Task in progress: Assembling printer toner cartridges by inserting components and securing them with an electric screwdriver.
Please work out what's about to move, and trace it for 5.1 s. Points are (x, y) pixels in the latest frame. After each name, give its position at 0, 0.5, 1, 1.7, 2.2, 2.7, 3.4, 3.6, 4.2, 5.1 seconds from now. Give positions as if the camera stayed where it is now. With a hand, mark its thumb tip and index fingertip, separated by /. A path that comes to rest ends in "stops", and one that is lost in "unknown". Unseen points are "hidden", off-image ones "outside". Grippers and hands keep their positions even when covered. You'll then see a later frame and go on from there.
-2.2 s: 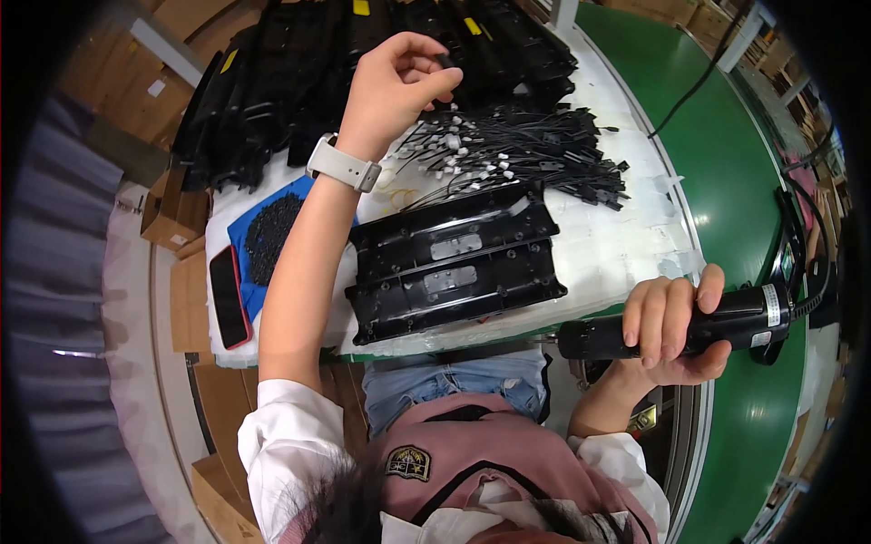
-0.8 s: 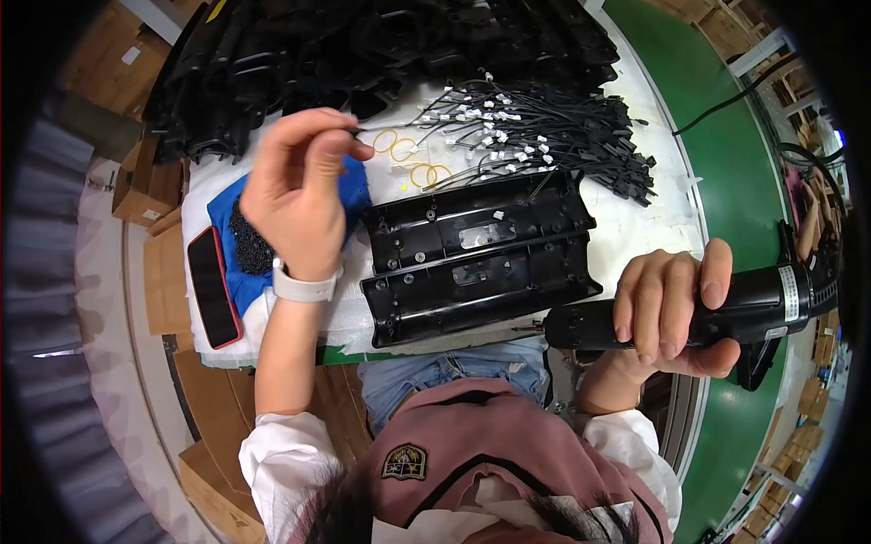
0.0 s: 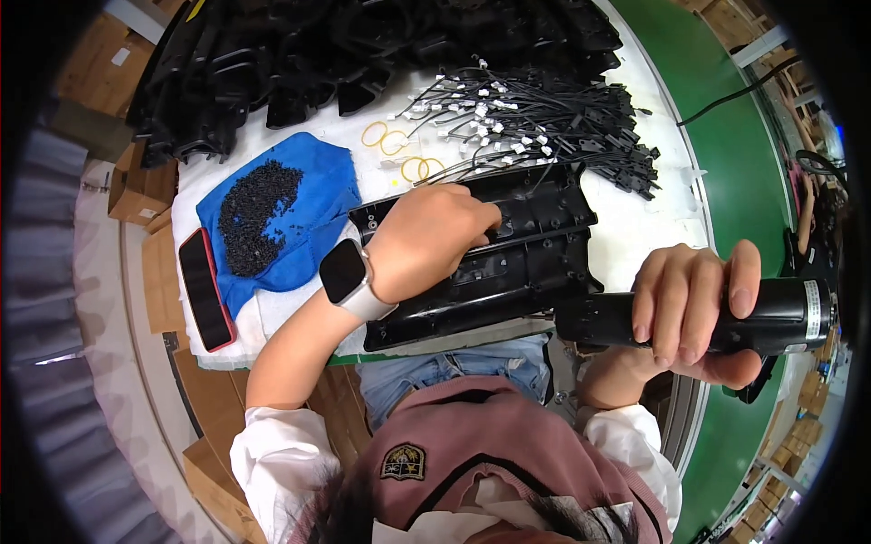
black electric screwdriver: (701, 318) (687, 293) (686, 285) (684, 271) (630, 256) (622, 256) (599, 260) (601, 272) (662, 287) (627, 296)
black sensor cable with white plug: (350, 217) (350, 249) (348, 250) (345, 278) (349, 270) (347, 270) (349, 270) (347, 265) (335, 240) (335, 240)
left hand: (483, 239)/(495, 221) (495, 237)/(500, 223) (493, 235)/(496, 223) (490, 232)/(483, 227) (493, 231)/(488, 228) (493, 230)/(488, 227) (489, 232)/(487, 228) (486, 231)/(483, 227) (266, 204)/(258, 204) (431, 257)/(420, 248)
right hand: (749, 393)/(742, 295) (739, 372)/(730, 273) unknown

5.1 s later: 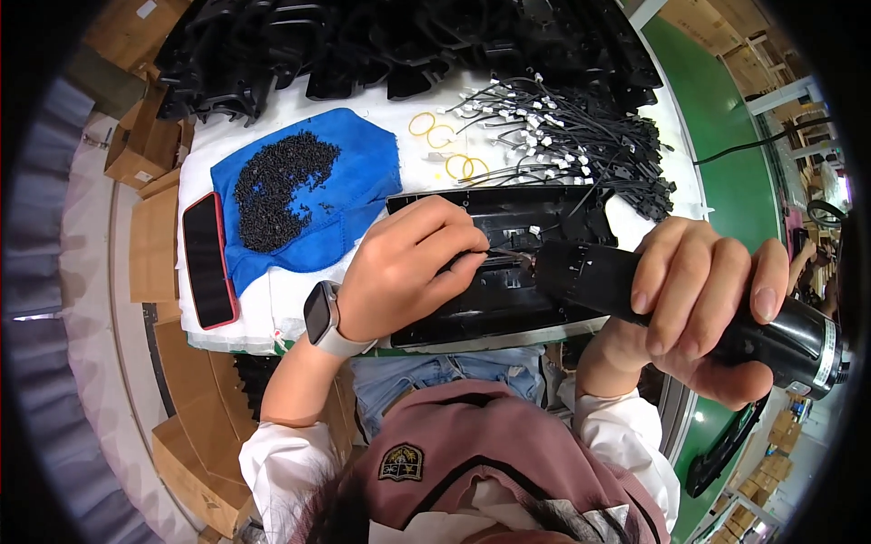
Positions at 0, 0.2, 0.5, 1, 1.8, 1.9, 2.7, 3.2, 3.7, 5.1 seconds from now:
black electric screwdriver: (687, 305) (684, 299) (669, 295) (661, 291) (653, 269) (650, 266) (664, 280) (662, 293) (683, 301) (696, 394)
black sensor cable with white plug: (578, 205) (578, 205) (578, 205) (578, 205) (578, 205) (578, 205) (578, 205) (578, 205) (578, 205) (492, 147)
left hand: (475, 255)/(470, 245) (474, 259)/(473, 253) (472, 259)/(468, 255) (478, 271)/(470, 259) (468, 256)/(457, 246) (466, 257)/(456, 248) (470, 243)/(461, 240) (492, 294)/(489, 279) (513, 311)/(524, 262) (481, 153)/(489, 144)
right hand: (746, 411)/(764, 301) (743, 405)/(754, 296) (728, 403)/(734, 283) (697, 392)/(695, 264) (654, 330)/(651, 224) (649, 331)/(646, 225) (647, 338)/(660, 250) (745, 342)/(728, 278) (759, 338)/(745, 283) (720, 444)/(727, 407)

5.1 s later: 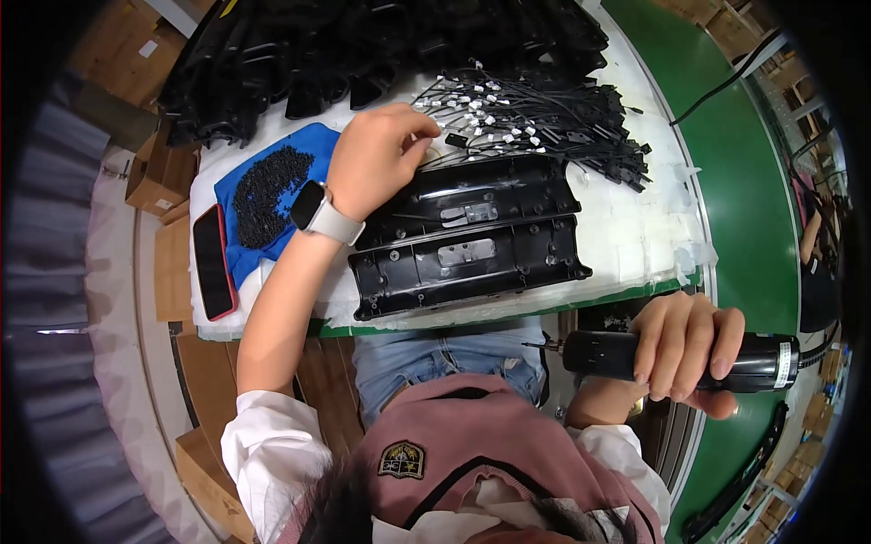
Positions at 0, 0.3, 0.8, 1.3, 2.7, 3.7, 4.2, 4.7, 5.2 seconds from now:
black electric screwdriver: (680, 358) (676, 353) (655, 369) (596, 225) (548, 200) (588, 208) (575, 215) (572, 203) (554, 198)
black sensor cable with white plug: (438, 135) (460, 144) (492, 235) (523, 222) hidden hidden hidden hidden hidden
small black screw: hidden hidden hidden hidden hidden (346, 206) (428, 266) stops
left hand: (427, 142)/(434, 132) (453, 146)/(458, 136) (454, 252)/(450, 247) (452, 269)/(446, 264) (379, 211)/(379, 205) (346, 211)/(339, 198) (418, 276)/(417, 262) stops
right hand: (722, 420)/(722, 369) (716, 418)/(716, 361) (686, 450)/(683, 407) (620, 308)/(586, 182) (547, 243)/(529, 159) (676, 253)/(614, 152) (723, 233)/(643, 134) (715, 190)/(616, 96) (687, 177)/(585, 96)

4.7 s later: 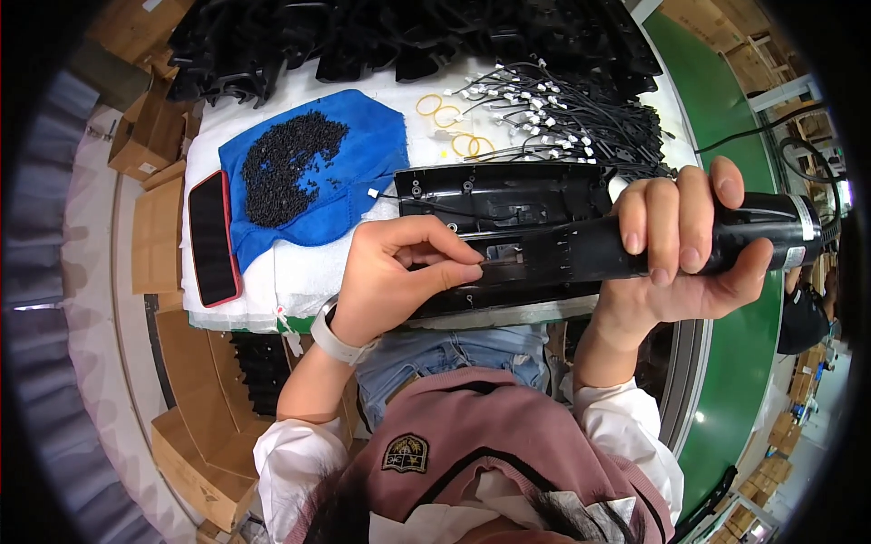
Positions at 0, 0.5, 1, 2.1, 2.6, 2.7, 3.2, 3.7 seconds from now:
black electric screwdriver: (674, 242) (669, 238) (679, 207) (652, 208) (654, 205) (652, 203) (624, 187) (723, 291)
left hand: (473, 272)/(473, 259) (475, 275)/(471, 261) (488, 280)/(490, 214) (464, 259)/(473, 232) unknown
right hand: (774, 257)/(740, 175) (766, 250)/(722, 168) (738, 227)/(671, 144) (626, 238)/(597, 159) (623, 232)/(588, 146) (622, 230)/(589, 150) (505, 223)/(537, 181) (773, 345)/(754, 267)

